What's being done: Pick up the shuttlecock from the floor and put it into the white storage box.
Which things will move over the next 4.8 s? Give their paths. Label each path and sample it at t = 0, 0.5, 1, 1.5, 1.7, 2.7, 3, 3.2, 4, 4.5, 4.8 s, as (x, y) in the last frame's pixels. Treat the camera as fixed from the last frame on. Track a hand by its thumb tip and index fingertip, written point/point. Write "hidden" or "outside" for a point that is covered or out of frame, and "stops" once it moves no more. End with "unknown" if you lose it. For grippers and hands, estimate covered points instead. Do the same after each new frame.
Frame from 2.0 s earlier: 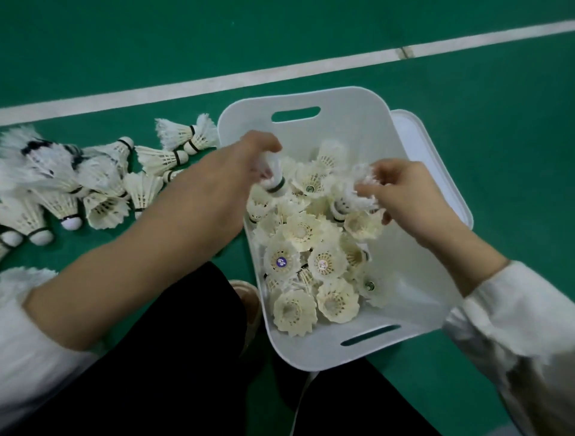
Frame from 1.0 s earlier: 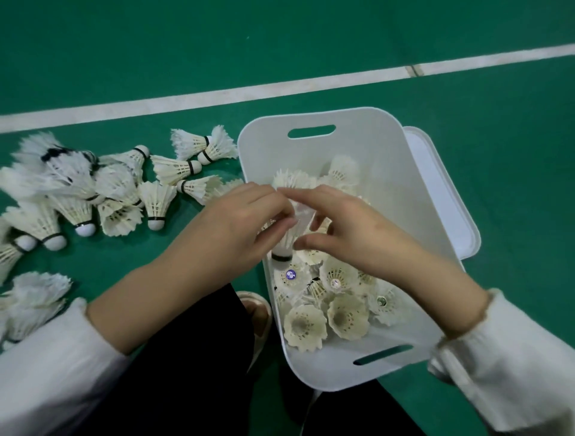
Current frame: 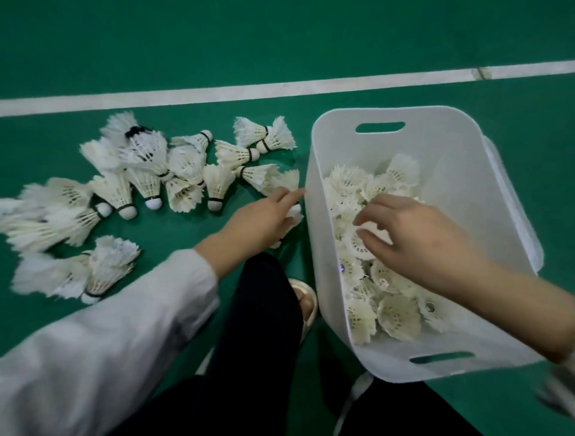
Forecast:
white feather shuttlecock: (289, 222) (201, 238) (215, 264) (212, 240) (232, 240) (217, 244) (241, 238) (244, 233) (346, 79) (397, 177) (386, 183)
frayed white shuttlecock: (155, 306) (141, 310) (128, 314) (166, 263) (194, 263) (184, 277) (214, 262) (219, 255) (253, 163) (307, 195) (313, 206)
white feather shuttlecock: hidden (66, 331) (66, 331) (66, 331) (66, 331) (133, 285) (174, 252) (167, 235) hidden hidden hidden
left hand: (295, 218)/(302, 189) (196, 266)/(201, 262) (140, 324)/(142, 281) (172, 252)/(173, 257) (201, 256)/(195, 252) (151, 294)/(142, 279) (165, 266)/(165, 255) (186, 245)/(168, 253) (237, 140)/(223, 162) (283, 179)/(265, 207) (291, 190)/(270, 216)
right hand: (357, 226)/(350, 217) (199, 255)/(206, 247) (210, 282)/(215, 281) (187, 252)/(212, 268) (225, 250)/(237, 266) (216, 254)/(225, 270) (240, 245)/(249, 261) (244, 240)/(253, 257) (316, 104)/(333, 122) (392, 191)/(390, 193) (381, 191)/(378, 189)

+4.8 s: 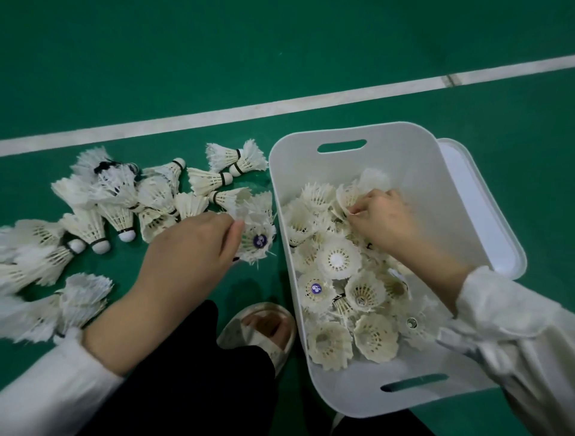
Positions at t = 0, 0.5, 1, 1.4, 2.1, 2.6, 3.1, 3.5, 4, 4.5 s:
frayed white shuttlecock: (256, 238) (232, 218) (347, 149) (343, 176) (326, 173) hidden hidden hidden hidden hidden
white feather shuttlecock: hidden (220, 248) (210, 208) (223, 215) (215, 207) (313, 182) (306, 188) stops
cream feather shuttlecock: (190, 205) (190, 205) (190, 205) (190, 205) (190, 205) (194, 211) (199, 214) (186, 251) (199, 239) (215, 241)
white feather shuttlecock: (156, 194) (156, 194) (156, 194) (156, 194) (156, 194) (156, 194) (156, 194) (156, 194) (163, 194) (117, 215)
left hand: (242, 220)/(224, 247) (218, 204)/(203, 240) (210, 225)/(209, 227) (220, 231)/(219, 233) (215, 223)/(218, 216) (190, 226)/(185, 190) (188, 221)/(188, 191) (179, 257)/(175, 256) (154, 203)/(148, 181) (103, 225)/(84, 228)
right hand: (349, 207)/(347, 205) (230, 264)/(228, 238) (350, 155)/(348, 159) (347, 182)/(341, 187) (221, 224)/(212, 207) (325, 189)/(321, 190) (310, 186)/(310, 171) (182, 261)/(159, 235) (198, 249)/(201, 251) (217, 258)/(212, 257)

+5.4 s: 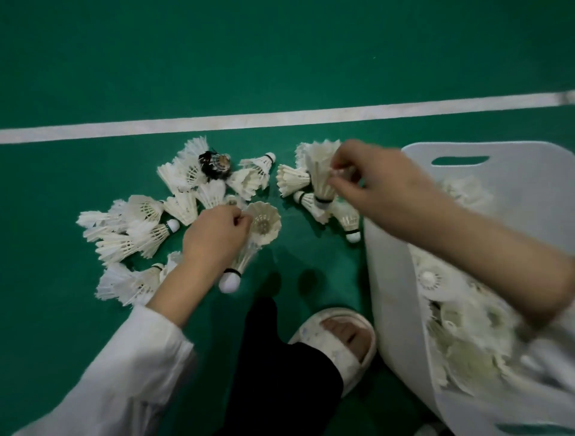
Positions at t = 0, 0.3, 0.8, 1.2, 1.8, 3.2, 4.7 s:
cream feather shuttlecock: (323, 169) (485, 193) (412, 221) (399, 225) (427, 228) stops
white feather shuttlecock: (238, 265) (286, 275) (297, 295) (305, 300) (317, 289) (390, 218) (299, 234)
cream feather shuttlecock: (261, 222) (322, 230) (339, 249) (348, 255) (361, 236) hidden (453, 277)
white feather shuttlecock: (223, 173) (223, 173) (223, 173) (223, 173) (223, 173) (223, 173) (216, 187)
left hand: (249, 212)/(243, 230) (308, 216)/(292, 240) (338, 234)/(335, 224) (347, 238)/(343, 229) (364, 223)/(362, 223) (401, 234)/(400, 218) (219, 191)/(209, 171)
right hand: (329, 171)/(329, 169) (498, 198)/(497, 202) (421, 237)/(414, 233) (404, 234)/(397, 231) (377, 271)/(371, 265) (412, 238)/(411, 233) (303, 255)/(297, 252)

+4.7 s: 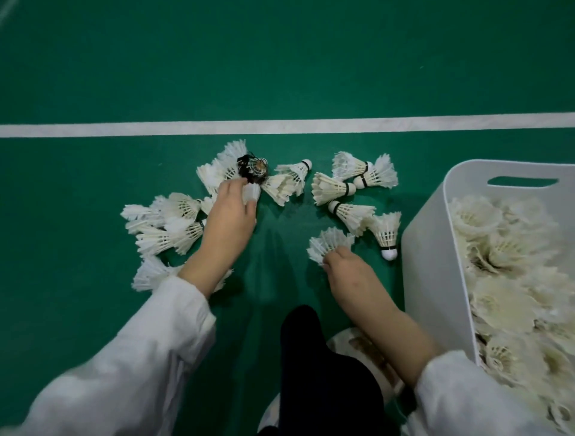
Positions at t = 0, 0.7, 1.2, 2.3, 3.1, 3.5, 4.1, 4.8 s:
white feather shuttlecock: (330, 245) (325, 250) (326, 251) (566, 256) (491, 269) hidden hidden hidden
white feather shuttlecock: hidden (270, 224) (215, 246) (339, 308) (361, 323) (367, 328) (390, 256) (469, 267)
cream feather shuttlecock: (223, 212) (223, 212) (223, 212) (404, 264) (432, 283) (452, 271) (549, 239) hidden
white feather shuttlecock: (251, 191) (252, 206) stops
left hand: (254, 196)/(246, 175) (266, 228)/(266, 214) (217, 194)/(204, 179) (404, 275)/(392, 271) (432, 291)/(417, 284) (450, 287)/(439, 283) (418, 282)/(403, 254) (490, 288)/(462, 268)
right hand: (333, 268)/(327, 264) (330, 270)/(321, 264) (333, 260)/(328, 260) outside (489, 261)/(519, 302) (513, 276)/(498, 233) (561, 249)/(539, 254) (493, 277)/(490, 226)

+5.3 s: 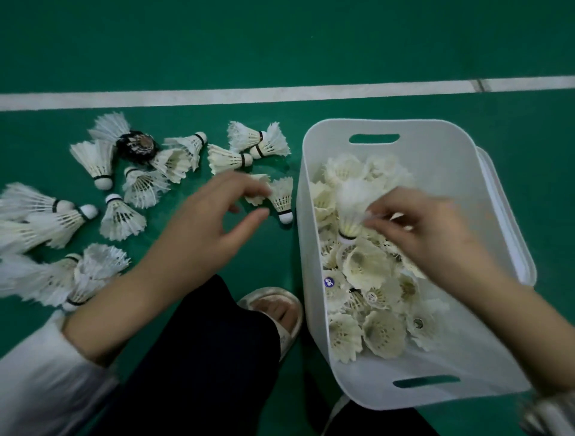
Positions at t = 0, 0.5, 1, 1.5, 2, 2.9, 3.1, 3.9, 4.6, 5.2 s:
white feather shuttlecock: (355, 207) (333, 240) hidden hidden hidden hidden hidden hidden hidden hidden
white feather shuttlecock: (100, 268) (100, 268) (100, 268) (125, 258) (152, 259) (154, 227) (140, 149) (335, 270) hidden hidden
cream feather shuttlecock: (54, 279) (54, 279) (54, 279) (54, 279) (82, 256) (100, 328) (70, 315) (176, 333) (192, 334) (169, 331)
frayed white shuttlecock: (83, 289) (83, 289) (83, 289) (83, 289) (83, 289) (112, 273) (105, 232) (279, 248) (300, 266) (328, 225)
left hand: (268, 207)/(273, 191) (162, 268)/(165, 264) (37, 273)/(44, 247) (105, 264)/(95, 225) (82, 264)/(67, 225) (119, 259)/(111, 264) (114, 236)/(110, 238) (273, 263)/(273, 260) (295, 260)/(293, 254) (215, 290)/(207, 283)
right hand: (362, 220)/(364, 218) (333, 245)/(317, 231) (116, 231)/(146, 228) (118, 265)/(115, 235) (135, 264)/(145, 268) (145, 228)/(153, 238) (128, 147)/(146, 158) (343, 295)/(332, 294) (302, 266)/(293, 245) (333, 234)/(330, 232)

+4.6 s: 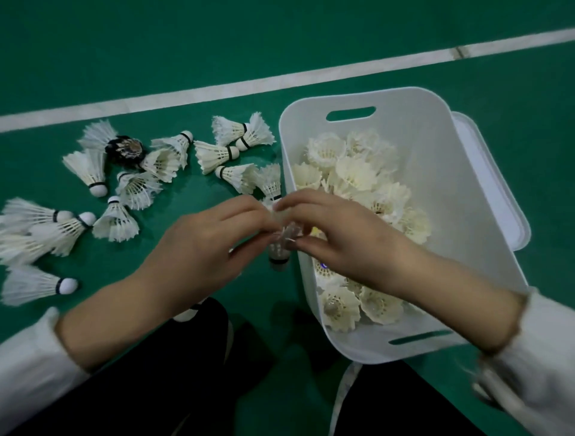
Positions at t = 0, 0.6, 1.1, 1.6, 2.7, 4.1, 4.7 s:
cream feather shuttlecock: (189, 310) (173, 319) (219, 182) (317, 155) hidden hidden hidden
frayed white shuttlecock: (281, 236) (311, 200) (313, 212) (313, 212) hidden hidden hidden
white feather shuttlecock: (36, 285) (36, 285) (36, 285) (36, 285) (36, 285) (172, 232) (180, 219)
cream feather shuttlecock: (18, 249) (18, 249) (18, 249) (18, 249) (18, 249) (42, 257) (100, 272)
white feather shuttlecock: (66, 232) (66, 232) (66, 232) (66, 232) (66, 232) (66, 232) (83, 223)
left hand: (277, 231)/(277, 227) (213, 276)/(203, 270) (224, 204)/(219, 204) (275, 165)/(277, 140) (114, 263)/(118, 258) (23, 261)/(8, 251) (72, 234)/(79, 254)
right hand: (287, 239)/(277, 221) (319, 210)/(316, 208) (317, 204)/(307, 180) (322, 175)/(323, 169) (185, 170)/(196, 169) (139, 242)/(151, 247) (144, 220)/(150, 224)

